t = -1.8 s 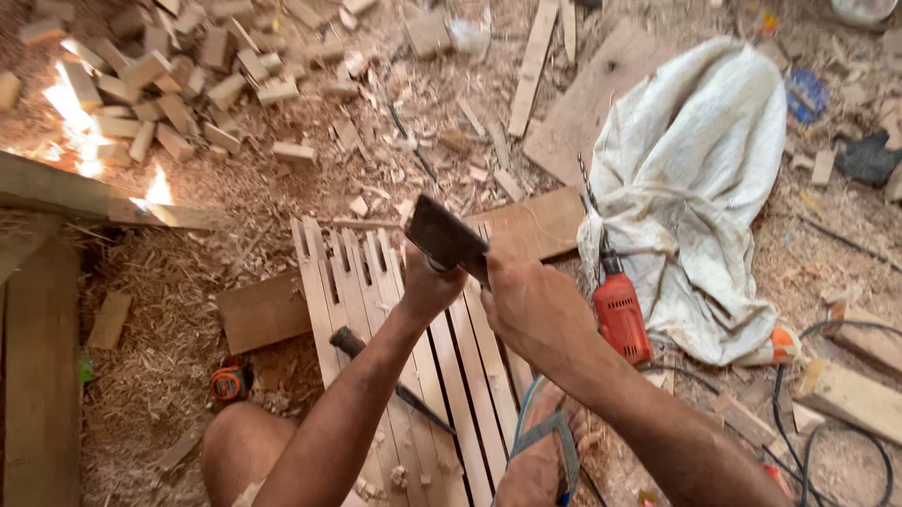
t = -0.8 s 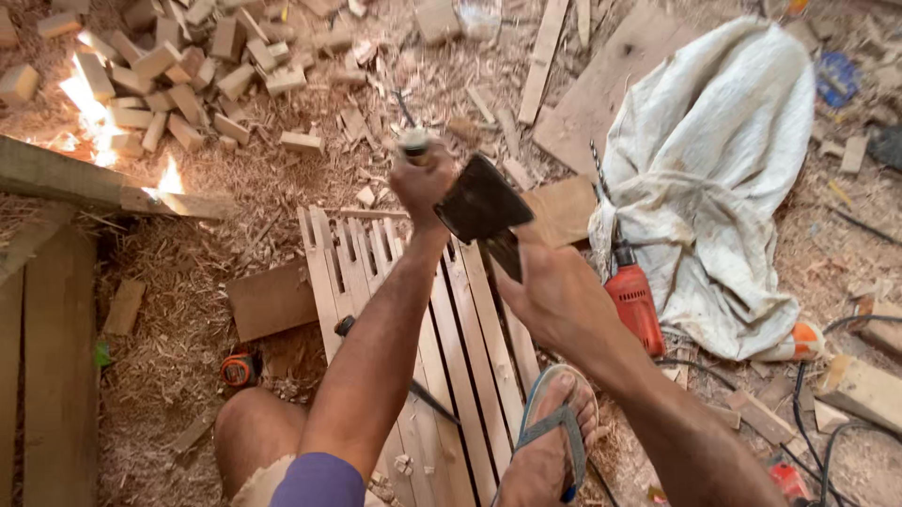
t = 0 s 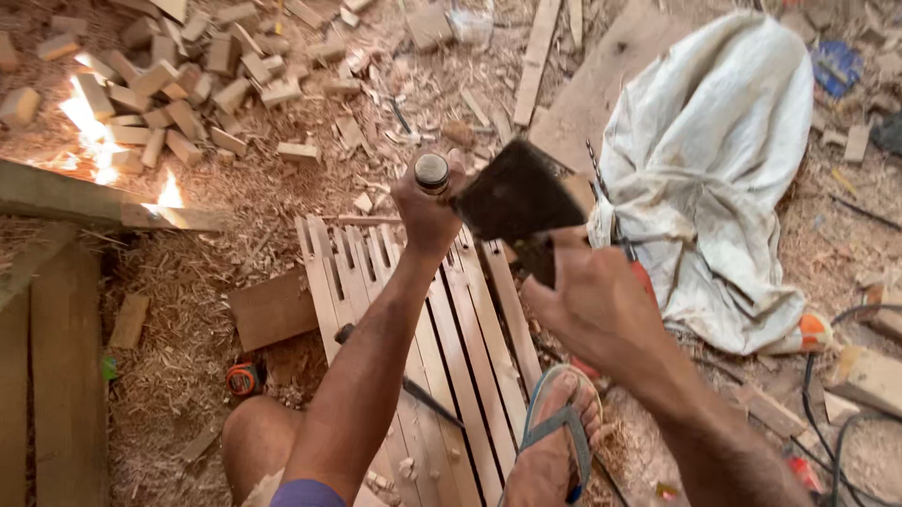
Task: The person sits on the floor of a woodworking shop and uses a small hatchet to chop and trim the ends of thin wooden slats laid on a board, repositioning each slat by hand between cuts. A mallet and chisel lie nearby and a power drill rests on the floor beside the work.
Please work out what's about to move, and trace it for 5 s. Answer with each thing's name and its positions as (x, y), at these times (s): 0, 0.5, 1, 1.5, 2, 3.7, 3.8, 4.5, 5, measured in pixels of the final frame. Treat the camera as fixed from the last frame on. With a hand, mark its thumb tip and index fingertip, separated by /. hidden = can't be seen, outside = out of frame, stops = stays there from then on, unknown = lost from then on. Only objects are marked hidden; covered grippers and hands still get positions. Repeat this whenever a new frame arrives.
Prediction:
hatchet with wooden handle: (519, 204) (443, 208) (485, 181) (528, 196) (474, 208) hidden (534, 292) (533, 311) (533, 319)
wide chisel with metal-ringed handle: (431, 175) (429, 186) (427, 200) (427, 193) hidden (439, 216) (465, 263) (414, 157) (409, 173)
left hand: (448, 158)/(449, 167) (466, 191)/(455, 177) (461, 191)/(457, 189) (461, 183)/(455, 188) (472, 213)/(475, 208) (498, 207)/(487, 201) (505, 237)/(491, 242) (386, 141)/(394, 150) (375, 269)/(349, 271)
right hand: (527, 277)/(544, 248) (475, 251)/(483, 229) (498, 255)/(511, 230) (534, 276)/(545, 268) (494, 261)/(501, 228) unknown

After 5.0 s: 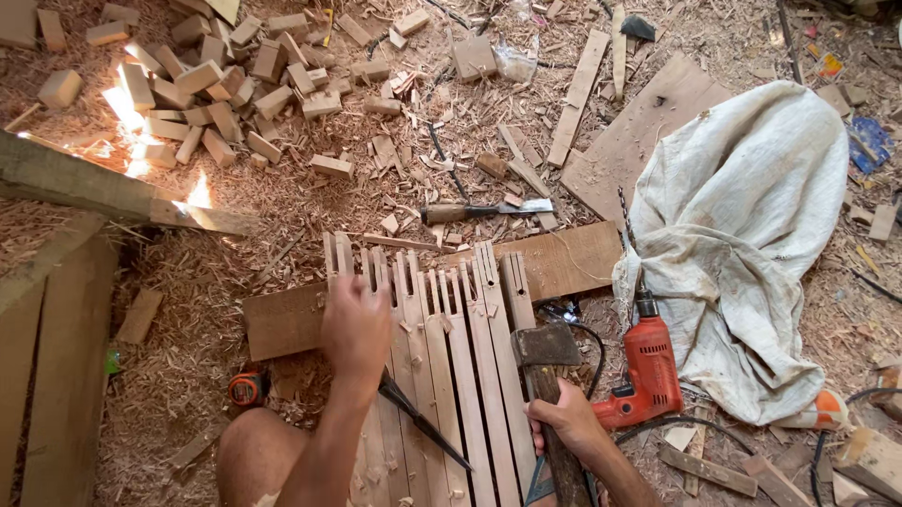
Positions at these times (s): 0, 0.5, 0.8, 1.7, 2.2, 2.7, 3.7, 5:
hatchet with wooden handle: (543, 359) (549, 353) (547, 354) (547, 356) (573, 311) (475, 231) (485, 239) (603, 312)
long narrow dark chisel: (404, 404) (407, 403) (413, 298) (435, 253) (461, 249) hidden hidden (487, 346)
left hand: (390, 291)/(364, 289) (403, 352)/(381, 345) (423, 251)/(422, 259) (461, 217)/(463, 236) (488, 224)/(484, 239) (503, 241)/(500, 234) (504, 246)/(499, 249) (527, 360)/(512, 377)
right hand: (526, 404)/(536, 404) (531, 399)/(542, 400) (531, 397)/(541, 395) (530, 402)/(542, 399) (559, 371)/(567, 359) (503, 287)/(519, 257) (517, 289)/(535, 271) (585, 370)/(588, 374)

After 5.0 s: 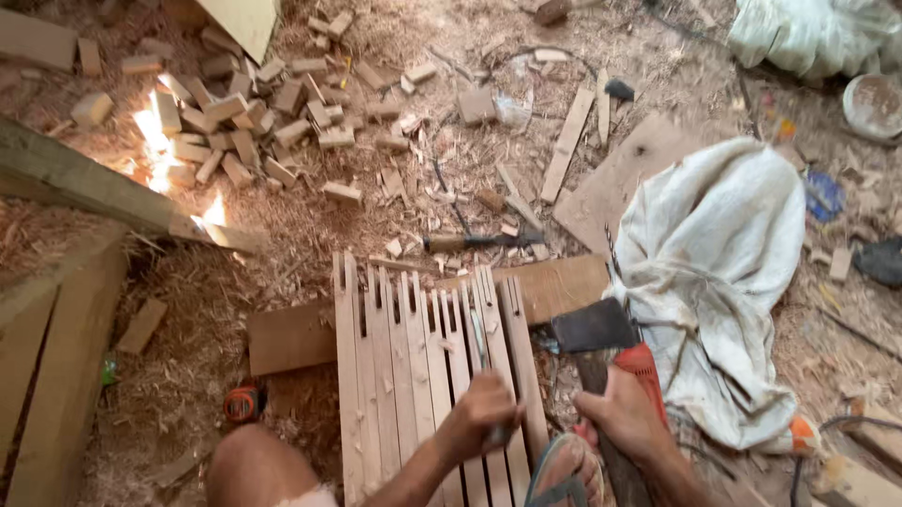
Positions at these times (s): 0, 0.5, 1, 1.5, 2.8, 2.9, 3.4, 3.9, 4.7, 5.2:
hatchet with wooden handle: (592, 338) (499, 316) (581, 346) (548, 398) (550, 407) (552, 408) (615, 317) (653, 242) (573, 188) (530, 158)
long narrow dark chisel: (483, 366) (469, 351) (454, 336) (480, 312) (423, 269) (428, 264) (463, 260) (472, 269) (481, 251) (465, 237)
left hand: (520, 383)/(505, 400) (505, 308)/(507, 309) (504, 306)/(505, 327) (505, 305)/(494, 329) (435, 237)/(435, 257) (445, 238)/(445, 258) (493, 238)/(489, 265) (497, 247)/(493, 271) (506, 240)/(502, 254) (483, 199)/(482, 214)
right hand: (575, 394)/(578, 398) (538, 352)/(547, 343) (567, 404)/(579, 411) (542, 459)/(549, 460) (551, 469)/(559, 468) (553, 472)/(558, 467) (591, 379)/(606, 383) (597, 316)/(610, 292) (538, 252)/(552, 232) (527, 230)/(549, 189)

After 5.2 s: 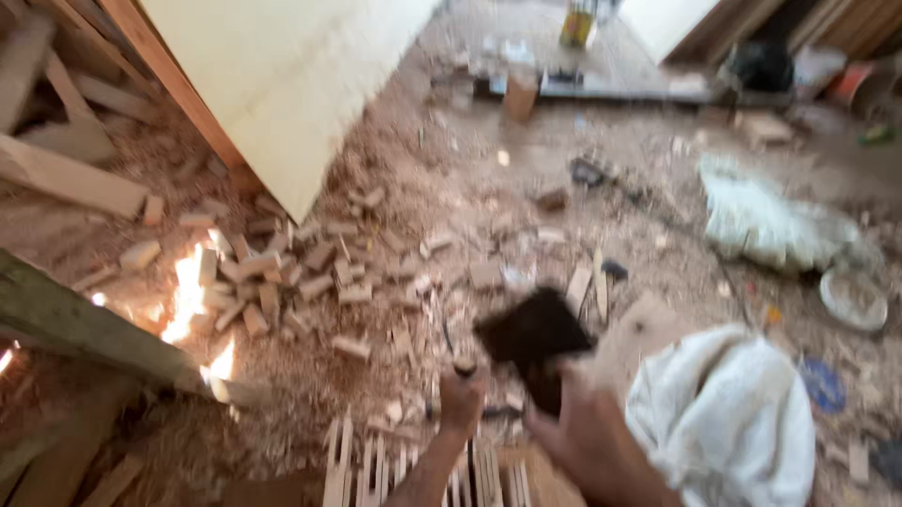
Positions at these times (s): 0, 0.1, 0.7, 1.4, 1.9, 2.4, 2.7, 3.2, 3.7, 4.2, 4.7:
hatchet with wooden handle: (534, 341) (506, 326) (481, 320) (481, 336) (480, 341) (478, 341) (537, 315) (525, 329) (540, 392) outside outside
long narrow dark chisel: (467, 401) (469, 403) (468, 408) (469, 428) (468, 427) (470, 411) (467, 411) (466, 416) (464, 431) (456, 437) (455, 430)
left hand: (486, 363)/(485, 378) (489, 386)/(486, 394) (489, 379)/(488, 397) (483, 373)/(486, 389) (486, 372)/(486, 389) (485, 381)/(483, 389) (485, 380)/(484, 392) (480, 383)/(480, 397) (480, 381)/(480, 399) (468, 390)/(466, 399) (464, 375)/(467, 386)
right hand: (531, 415)/(552, 372) (513, 410)/(532, 383) (504, 387)/(509, 360) (517, 411)/(525, 392) (515, 410)/(522, 396) (505, 410)/(515, 402) (533, 366)/(548, 365) (539, 410)/(549, 409) (552, 481)/(557, 481) outside outside

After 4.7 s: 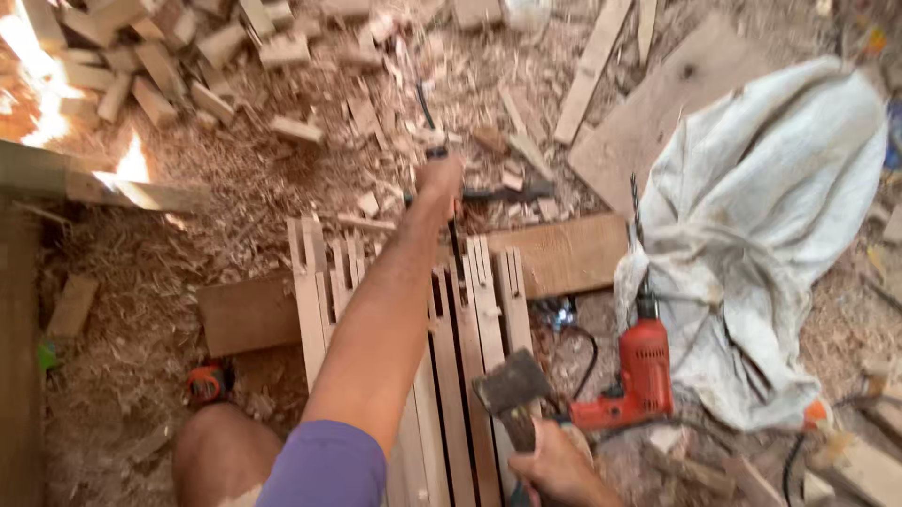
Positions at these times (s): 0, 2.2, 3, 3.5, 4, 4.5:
hatchet with wooden handle: (513, 393) hidden hidden (508, 381) (514, 384) (515, 372)
long narrow dark chisel: (450, 211) (452, 227) (446, 208) (436, 207) (422, 203) (423, 261)
left hand: (457, 151)/(460, 163) (442, 153)/(458, 183) (439, 141)/(453, 183) (437, 203)/(451, 199) (469, 183)/(462, 209) (463, 242)/(459, 266)

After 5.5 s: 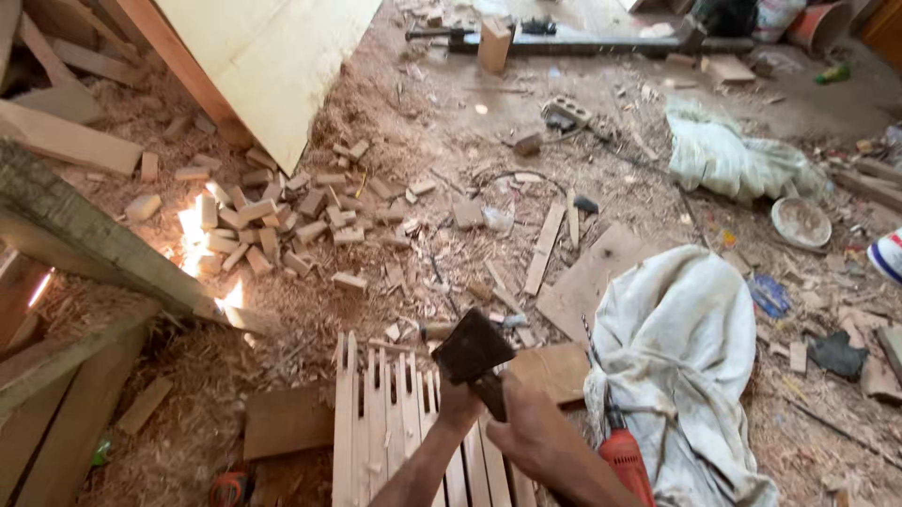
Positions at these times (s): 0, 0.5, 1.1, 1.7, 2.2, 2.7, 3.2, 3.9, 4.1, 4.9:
hatchet with wooden handle: (475, 355) (480, 357) (594, 443) (571, 467) (570, 500) outside outside outside (567, 459) (554, 280)
long narrow dark chisel: (442, 347) (446, 335) (472, 421) (473, 477) (337, 283) (424, 362) (464, 275) (445, 344) (459, 346) (468, 355)
left hand: (491, 362)/(491, 350) (485, 327)/(485, 319) (495, 391)/(491, 402) (503, 481)/(484, 485) (370, 263)/(363, 284) (454, 344)/(452, 364) (476, 257)/(475, 265) (472, 322)/(472, 345) (482, 325)/(485, 339) (489, 338)/(487, 352)
right hand: (492, 419)/(501, 389) (500, 429)/(499, 400) (576, 504)/outside outside outside outside outside outside outside (538, 358)/(553, 331)

